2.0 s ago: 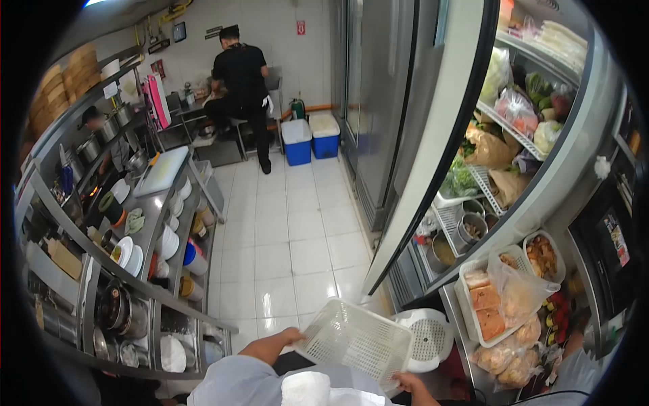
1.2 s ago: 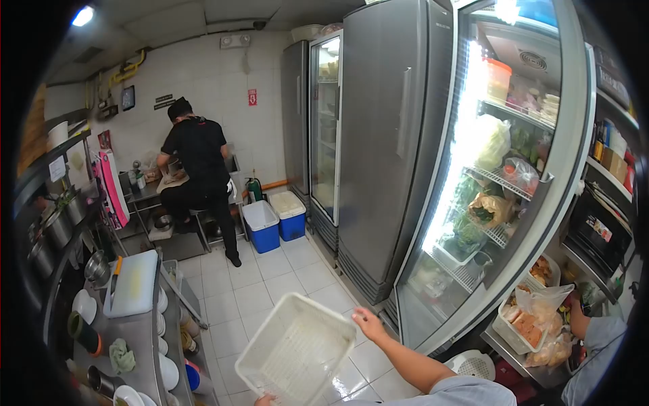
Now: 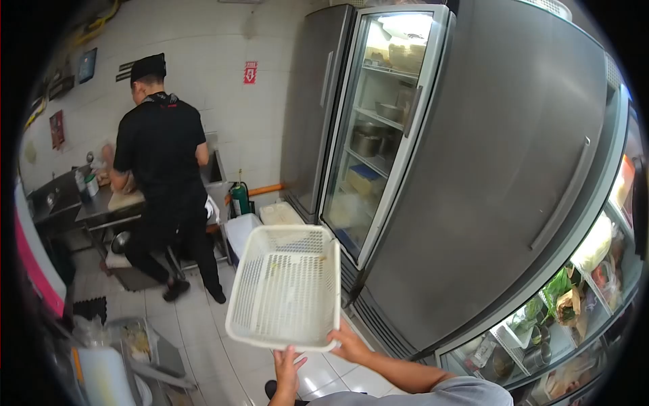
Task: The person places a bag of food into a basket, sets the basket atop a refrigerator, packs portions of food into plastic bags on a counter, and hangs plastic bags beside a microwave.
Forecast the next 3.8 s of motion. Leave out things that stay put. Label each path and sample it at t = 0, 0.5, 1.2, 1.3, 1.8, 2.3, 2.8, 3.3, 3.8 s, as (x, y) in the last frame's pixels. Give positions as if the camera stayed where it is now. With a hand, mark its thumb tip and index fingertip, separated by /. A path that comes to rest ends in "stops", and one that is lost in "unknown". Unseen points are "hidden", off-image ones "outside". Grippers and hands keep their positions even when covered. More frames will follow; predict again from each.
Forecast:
white perforated plastic basket: (285, 287) (295, 267) (313, 273) (316, 267) (308, 269) (314, 268) (292, 225) (266, 205) (256, 220)
left hand: (291, 346)/(284, 339) (264, 295)/(262, 289) (283, 275)/(281, 264) (280, 265)/(276, 253) (277, 253)/(278, 259) (276, 251)/(278, 259) (275, 224)/(275, 217) (255, 208)/(248, 209) (245, 216)/(243, 219)
right hand: (327, 346)/(331, 338) (321, 295)/(329, 293) (326, 301)/(334, 300) (323, 301)/(331, 299) (313, 304)/(321, 303) (335, 288)/(338, 288) (305, 229)/(310, 233) (301, 217)/(300, 221) (300, 239)/(302, 245)

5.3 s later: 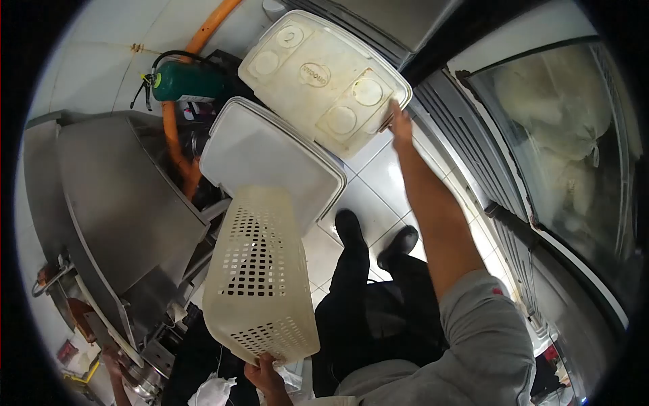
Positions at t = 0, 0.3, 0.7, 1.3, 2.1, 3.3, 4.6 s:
white perforated plastic basket: (261, 274) (261, 277) (266, 278) (292, 311) hidden hidden hidden
blue cooler with cream lid: (324, 83) (322, 84) (320, 83) (373, 120) (555, 339) hidden hidden
left hand: (262, 349)/(264, 346) (262, 344)/(263, 341) (268, 349)/(270, 347) (290, 378)/(293, 375) unknown
right hand: (392, 100)/(396, 110) (387, 91)/(395, 97) (351, 135)/(361, 126) (406, 183)/(413, 177) (625, 266)/(623, 241) unknown

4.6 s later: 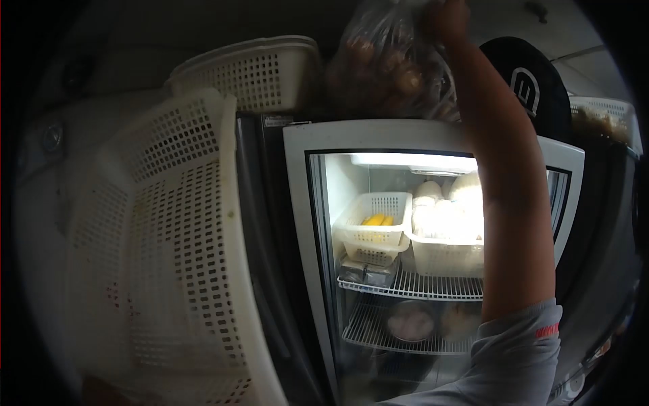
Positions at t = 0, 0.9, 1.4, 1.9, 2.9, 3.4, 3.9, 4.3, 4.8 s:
white perforated plastic basket: (167, 254) (174, 273) (186, 304) (201, 333) hidden hidden (348, 92) (404, 82) (393, 83)
clear plastic bag of brown food: (390, 66) (389, 81) (385, 99) (367, 175) hidden hidden hidden hidden hidden
left hand: (144, 399)/(127, 397) (142, 389)/(110, 368) unknown
right hand: (438, 3)/outside (421, 88)/(436, 63) unknown

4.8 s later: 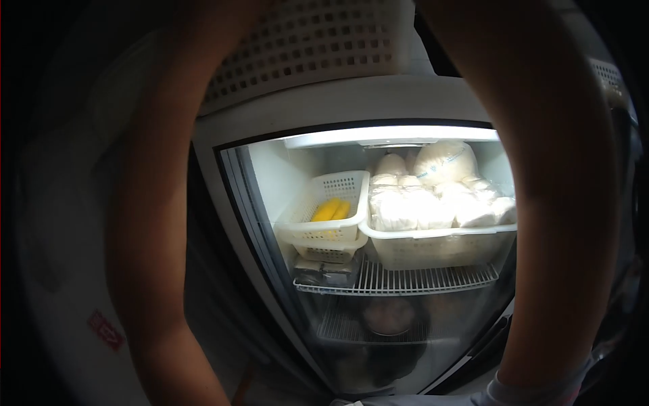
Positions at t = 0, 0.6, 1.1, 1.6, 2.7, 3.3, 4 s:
white perforated plastic basket: (307, 37) (293, 43) (271, 41) (297, 50) (321, 34) (316, 43) (321, 43)

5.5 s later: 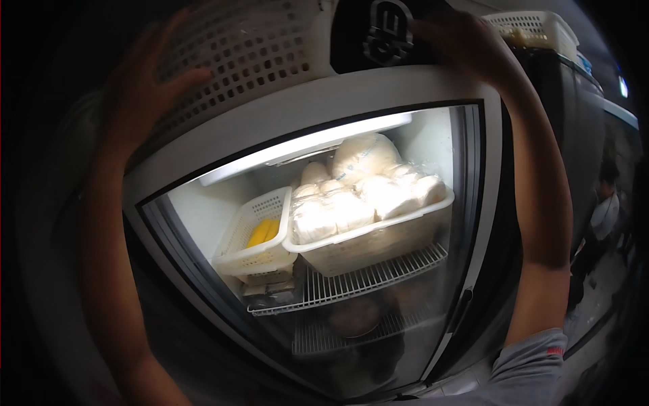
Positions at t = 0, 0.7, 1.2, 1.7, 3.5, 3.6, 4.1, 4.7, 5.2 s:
left hand: (195, 67)/(189, 5) (184, 87)/(190, 40) (168, 260)/(155, 242) outside/(283, 403) (428, 404)/outside (432, 403)/(428, 404) (509, 385)/(506, 386) (509, 374)/(510, 374) (546, 387)/(543, 387)
right hand: (426, 31)/(419, 18) (453, 74)/(455, 66) (397, 217)/(391, 202) (435, 293)/(431, 283) outside outside outside outside unknown

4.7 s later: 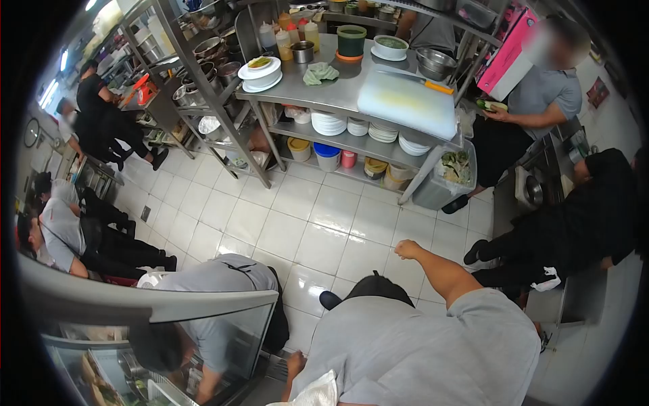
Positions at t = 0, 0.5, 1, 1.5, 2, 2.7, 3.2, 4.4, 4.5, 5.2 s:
light green cloth: (320, 73) (320, 73) (314, 72) (315, 86) (299, 72) hidden hidden hidden hidden hidden
left hand: (305, 353)/(303, 351) (288, 277)/(289, 283) (266, 229)/(267, 236) (245, 231)/(246, 239) (222, 184)/(223, 191) (206, 215)/(210, 223) (168, 231)/(173, 237) (124, 259)/(127, 260) (106, 270)/(107, 272) (77, 322)/(76, 332)
right hand: (394, 248)/(398, 253) (350, 182)/(350, 186) (311, 63)/(314, 58) (313, 89)/(313, 79) (294, 74)/(290, 62) (176, 142)/(175, 145) (186, 160)/(188, 161) (133, 221)/(135, 222) (132, 228)/(135, 228) (129, 246)/(131, 245)

